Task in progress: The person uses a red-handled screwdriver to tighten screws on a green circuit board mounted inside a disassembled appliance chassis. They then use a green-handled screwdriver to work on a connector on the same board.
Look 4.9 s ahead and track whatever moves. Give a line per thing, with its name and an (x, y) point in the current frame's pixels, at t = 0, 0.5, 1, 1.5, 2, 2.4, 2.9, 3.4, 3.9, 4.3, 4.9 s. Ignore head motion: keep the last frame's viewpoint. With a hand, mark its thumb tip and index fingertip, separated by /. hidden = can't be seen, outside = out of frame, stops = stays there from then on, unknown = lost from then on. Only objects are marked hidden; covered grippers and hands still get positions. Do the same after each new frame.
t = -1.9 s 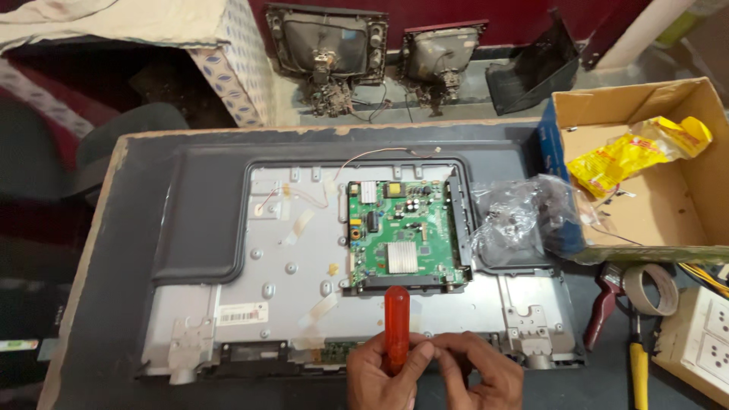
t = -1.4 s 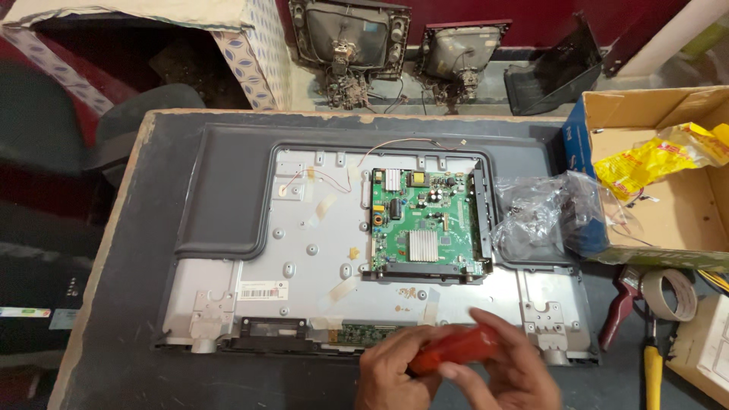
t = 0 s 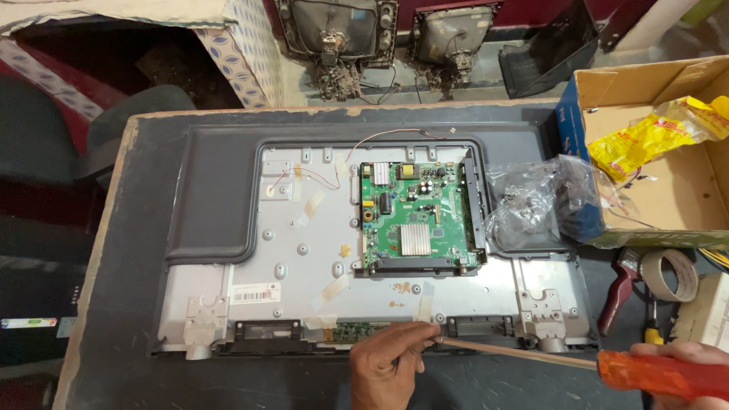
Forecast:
red-handled screwdriver: (609, 368) (580, 347) (551, 335) (525, 314) (497, 320) (468, 317) (435, 273) (419, 267) (384, 273) (387, 273) (400, 263)
left hand: (417, 337)/(433, 325) (404, 331)/(415, 320) (395, 327)/(406, 317) (384, 325)/(396, 320) (380, 323)/(387, 314) (375, 320)/(379, 306) (362, 301)/(346, 267) (358, 292)/(348, 261) (357, 292)/(354, 263) (379, 278)/(380, 267) (375, 280)/(389, 265)
right hand: (698, 387)/(680, 352) (651, 363)/(641, 335) (619, 339)/(647, 317) (584, 314)/(631, 289) (540, 320)/(598, 280) (509, 315)/(566, 272) (461, 275)/(502, 238) (436, 271)/(473, 231) (394, 285)/(402, 235) (378, 290)/(394, 218) (391, 274)/(382, 252)

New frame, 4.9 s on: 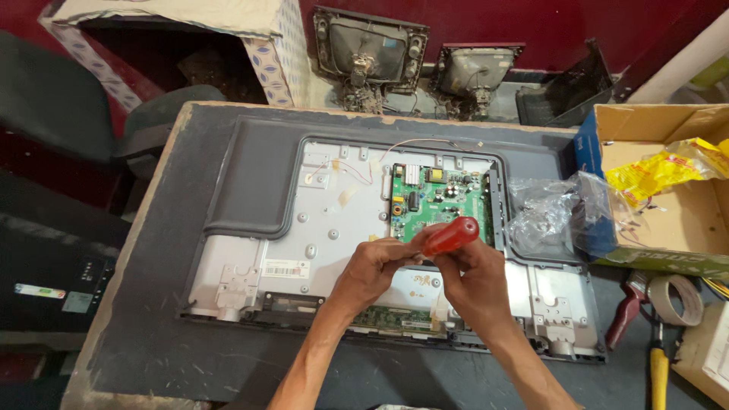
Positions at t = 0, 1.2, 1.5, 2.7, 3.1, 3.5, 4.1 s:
red-handled screwdriver: (440, 240) (424, 250) (452, 247) (455, 249) (455, 253) (495, 263) (551, 267)
left hand: (409, 261)/(423, 248) (399, 270)/(400, 254) (400, 269)/(400, 253) (399, 268)/(400, 252) (400, 269)/(400, 250) stops
right hand: (430, 251)/(424, 229) (407, 261)/(408, 249) (427, 255)/(417, 245) (418, 257)/(415, 249) (420, 257)/(410, 250) (444, 260)/(437, 250) (544, 313)/(540, 289)

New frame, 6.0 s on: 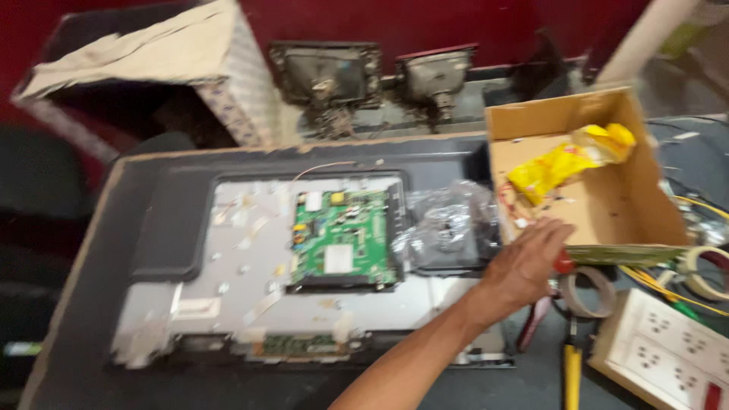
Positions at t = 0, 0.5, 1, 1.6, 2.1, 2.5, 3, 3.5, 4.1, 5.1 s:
red-handled screwdriver: (560, 260) (508, 225) stops
green-handled screwdriver: hidden (348, 303) (291, 283) (279, 284) (274, 284) (282, 284) (267, 284) (269, 285) (274, 285) (276, 281)
left hand: (542, 272)/(569, 230) (288, 297)/(288, 273) (282, 295)/(278, 276) stops

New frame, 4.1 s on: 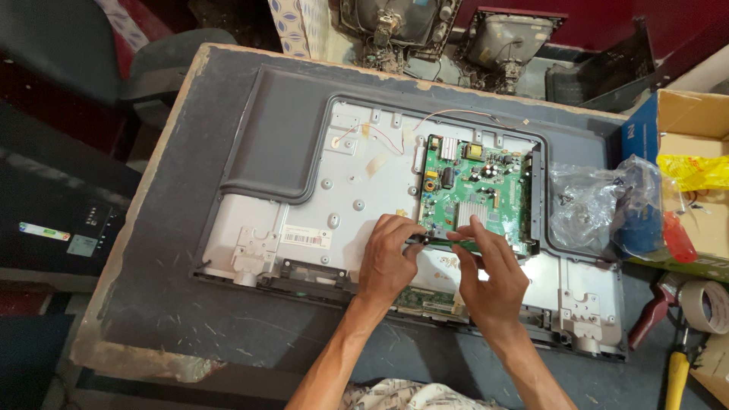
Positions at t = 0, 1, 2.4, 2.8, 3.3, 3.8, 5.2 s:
green-handled screwdriver: (449, 241) (449, 237) (435, 253) (445, 250) stops
right hand: (458, 246)/(470, 213) (453, 240)/(456, 211) (441, 245)/(448, 218) (445, 244)/(453, 220) (447, 254)/(450, 229) (450, 248)/(449, 217) (440, 243)/(446, 217)

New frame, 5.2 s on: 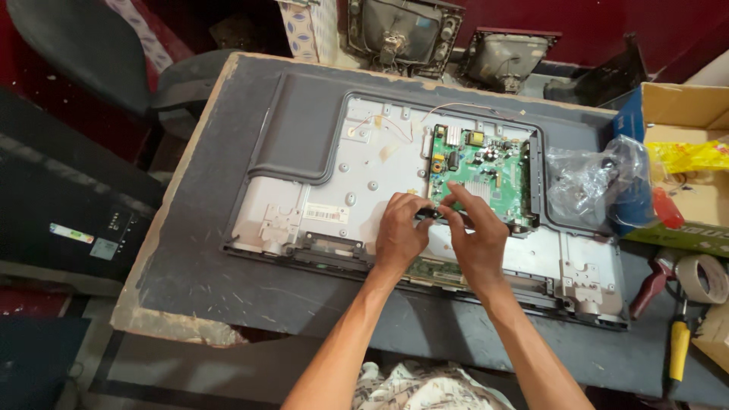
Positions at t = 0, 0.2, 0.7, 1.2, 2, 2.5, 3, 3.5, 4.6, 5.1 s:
green-handled screwdriver: (448, 213) (447, 210) (448, 217) (454, 207) (480, 215) (473, 222) (501, 225) hidden hidden hidden
clear plastic bag of screws: (592, 182) (592, 182) (592, 182) (592, 182) (592, 182) (592, 182) (592, 182) (592, 182) (602, 179) (609, 177)
left hand: (431, 221)/(431, 205) (433, 222)/(431, 207) (432, 223)/(430, 206) (430, 224)/(430, 205) (431, 228)/(433, 213) (441, 227)/(437, 216) (439, 226)/(436, 221) (539, 230)/(540, 222) (565, 200)/(584, 180) (574, 185)/(595, 156)
right hand: (447, 208)/(452, 181) (454, 207)/(452, 179) (453, 207)/(459, 179) (459, 208)/(464, 179) (494, 222)/(501, 211) (486, 228)/(492, 216) (518, 234)/(527, 223) (636, 225)/(629, 214) (643, 202)/(637, 191) (703, 226)/(706, 211)

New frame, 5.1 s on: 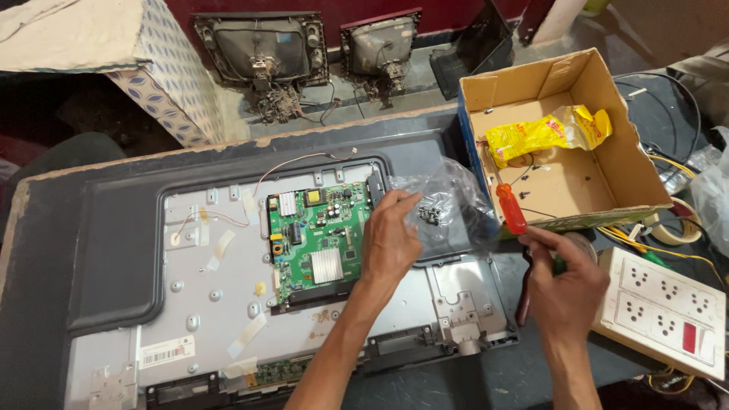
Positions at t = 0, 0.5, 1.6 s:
left hand: (411, 228)/(420, 193) (410, 237)/(413, 198) (396, 246)/(404, 206)
right hand: (534, 242)/(531, 225) (482, 239)/(504, 214) (440, 232)/(436, 214)

